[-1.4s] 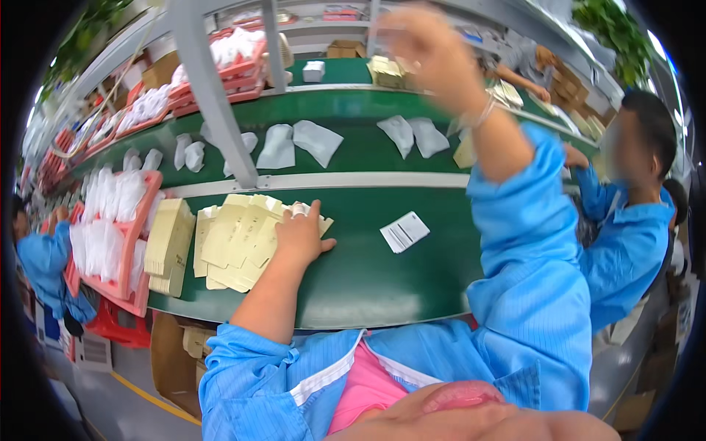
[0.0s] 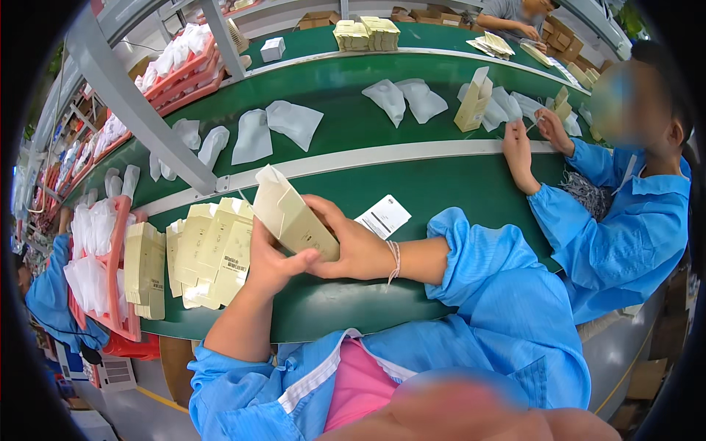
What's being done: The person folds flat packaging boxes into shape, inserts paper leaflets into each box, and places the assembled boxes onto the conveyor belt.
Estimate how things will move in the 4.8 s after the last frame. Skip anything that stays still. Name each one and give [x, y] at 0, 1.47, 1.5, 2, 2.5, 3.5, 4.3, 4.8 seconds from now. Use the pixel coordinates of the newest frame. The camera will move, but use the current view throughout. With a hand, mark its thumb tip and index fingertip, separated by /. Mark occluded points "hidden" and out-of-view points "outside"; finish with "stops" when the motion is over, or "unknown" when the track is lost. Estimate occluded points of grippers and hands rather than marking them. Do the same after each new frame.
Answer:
pale yellow packaging box: [296, 218] [310, 229] [310, 227] [300, 190] [277, 186] [290, 189] [330, 233] [312, 209]
white printed paper leaflet: [384, 217] [384, 217] [384, 217] [384, 217] [369, 226] [355, 197] [352, 177] [338, 241]
left hand: [315, 254]/[279, 190] [317, 240]/[297, 209] [318, 239]/[300, 210] [312, 221]/[250, 185] [283, 198]/[263, 176] [292, 202]/[275, 174] [328, 238]/[327, 208] [309, 215]/[310, 197]
right hand: [309, 277]/[297, 192] [315, 224]/[298, 205] [317, 220]/[301, 201] [321, 219]/[309, 179] [379, 233]/[359, 220] [358, 203]/[356, 198] [357, 167]/[350, 149] [355, 182]/[342, 156]

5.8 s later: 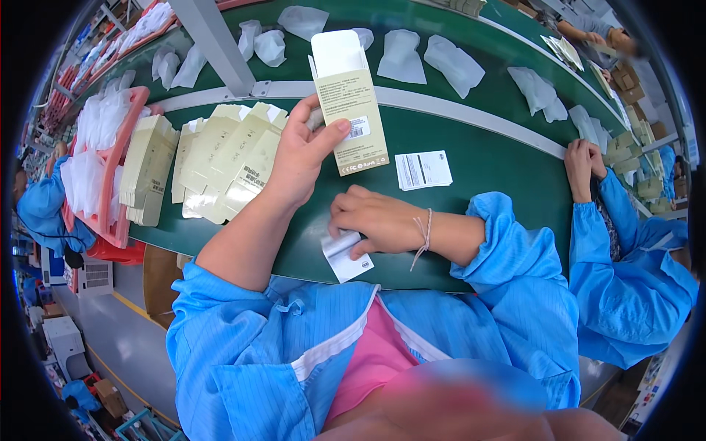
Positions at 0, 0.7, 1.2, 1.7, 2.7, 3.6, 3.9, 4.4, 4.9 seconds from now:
pale yellow packaging box: [350, 107] [395, 155] [495, 71] [526, 87] [573, 119] stops
pale yellow packaging box: [256, 168] [256, 168] [248, 150] [320, 145] [377, 159] [365, 174] [379, 108] [339, 106] [362, 128]
white printed paper leaflet: [346, 255] [423, 119] hidden hidden hidden hidden hidden hidden hidden
white printed paper leaflet: [424, 170] [424, 170] [424, 170] [424, 170] [424, 170] [424, 170] [424, 170] [424, 170] [411, 178]
left hand: [347, 121]/[334, 98] [384, 184]/[384, 137] [326, 144]/[312, 100] [341, 169]/[338, 107] [380, 187]/[377, 138] [380, 192]/[374, 160] [363, 145]/[303, 78] [348, 121]/[323, 85] unknown
right hand: [357, 256]/[332, 230] [435, 127]/[431, 86] [507, 75]/[514, 73] [521, 75]/[545, 55] [403, 167]/[417, 95] [387, 175]/[367, 136] [412, 154]/[432, 106] [426, 189]/[401, 162] [425, 177]/[413, 166]

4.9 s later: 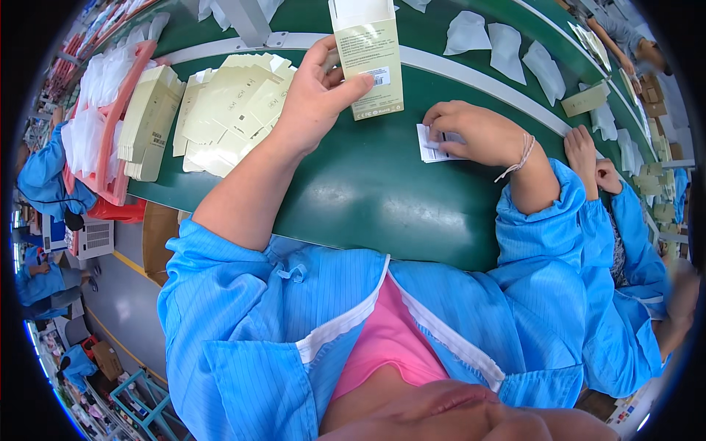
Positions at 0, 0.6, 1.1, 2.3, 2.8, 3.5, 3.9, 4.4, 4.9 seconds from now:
pale yellow packaging box: [392, 82] [420, 117] [408, 92] [495, 42] stops
pale yellow packaging box: [287, 120] [287, 120] [287, 120] [387, 116] [406, 106] [390, 128] [371, 131] [375, 67] [293, 72]
white printed paper leaflet: [439, 142] [447, 74] hidden hidden hidden hidden hidden hidden hidden
right hand: [445, 146]/[434, 133] [486, 68]/[494, 54] [407, 114]/[418, 77] [394, 154]/[420, 35] [423, 112]/[449, 49] [400, 139]/[377, 109] [385, 130]/[371, 91] [382, 135]/[387, 106] [402, 130]/[388, 93]

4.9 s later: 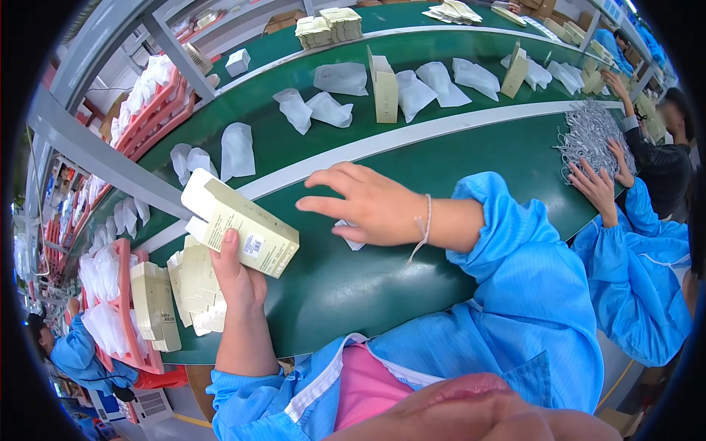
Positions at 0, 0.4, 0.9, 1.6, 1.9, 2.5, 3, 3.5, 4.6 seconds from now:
pale yellow packaging box: [243, 226] [246, 230] [234, 237] [225, 241] [221, 244] [213, 247] [206, 250] [199, 252] [212, 169]
white printed paper leaflet: [351, 235] [351, 235] [351, 235] [351, 235] [351, 235] [351, 235] [298, 240] [275, 223] hidden
left hand: [228, 230]/[224, 210] [231, 235]/[229, 216] [217, 242]/[219, 223] [206, 245]/[214, 226] [205, 248]/[214, 229] [197, 251]/[205, 232] [192, 251]/[203, 234] [196, 255]/[197, 235] [223, 250]/[191, 222]
right hand: [340, 233]/[304, 218] [364, 251]/[342, 238] [346, 251]/[335, 239] [321, 247]/[310, 229] [321, 252]/[312, 235] [309, 255]/[305, 243] [301, 257]/[286, 245] [280, 240]/[271, 235] [232, 180]/[231, 166]

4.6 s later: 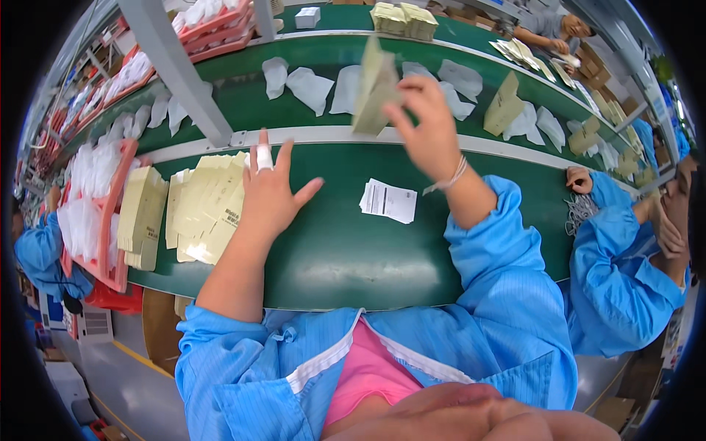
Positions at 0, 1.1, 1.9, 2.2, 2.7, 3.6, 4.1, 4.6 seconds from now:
pale yellow packaging box: [375, 90] [437, 91] stops
pale yellow packaging box: [229, 212] [296, 174] [333, 193] [325, 190] [324, 206] [303, 216] [293, 215] [257, 133]
left hand: [317, 179]/[293, 135] [312, 195]/[294, 131] [338, 245]/[303, 154] [323, 224]/[288, 166] [296, 213]/[314, 177] [314, 216]/[311, 186] [315, 214]/[304, 187] [278, 163]/[245, 129]
right hand: [387, 111]/[396, 98] [357, 149]/[350, 115] [330, 246]/[331, 138] [333, 224]/[329, 144] [331, 211]/[320, 165] [321, 232]/[291, 210] [311, 221]/[289, 207] [321, 182]/[299, 160]

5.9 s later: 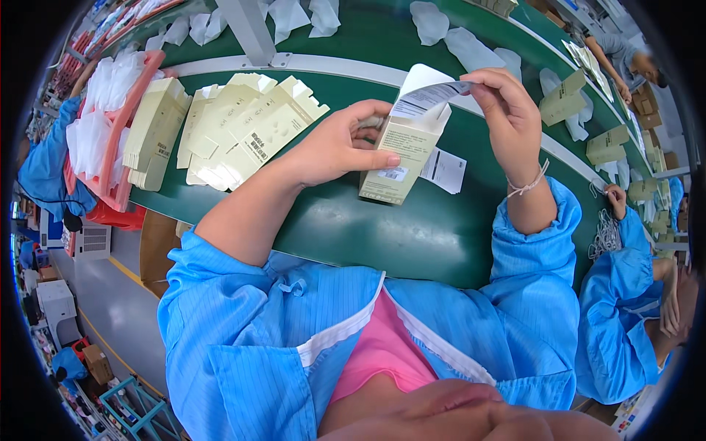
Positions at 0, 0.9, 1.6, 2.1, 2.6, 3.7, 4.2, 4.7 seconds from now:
pale yellow packaging box: [406, 141] [481, 57] [499, 59] stops
pale yellow packaging box: [268, 135] [291, 130] [350, 131] [377, 107] [384, 129] [378, 134] [323, 71] [336, 81]
white printed paper leaflet: [445, 170] [445, 170] [445, 170] [445, 170] [445, 170] [445, 170] [445, 170] [397, 168]
left hand: [398, 163]/[402, 119] [356, 165]/[359, 109] [362, 133]/[350, 61] [374, 147]/[351, 67] [376, 152]/[384, 116] [371, 166]/[377, 92] [322, 70]/[309, 51] [338, 90]/[328, 63]
right hand: [474, 91]/[466, 81] [491, 65]/[495, 59] [409, 113]/[407, 85] [404, 136]/[404, 93] [408, 125]/[389, 88] [386, 147]/[385, 100] [388, 159]/[373, 131] [403, 175]/[400, 158]

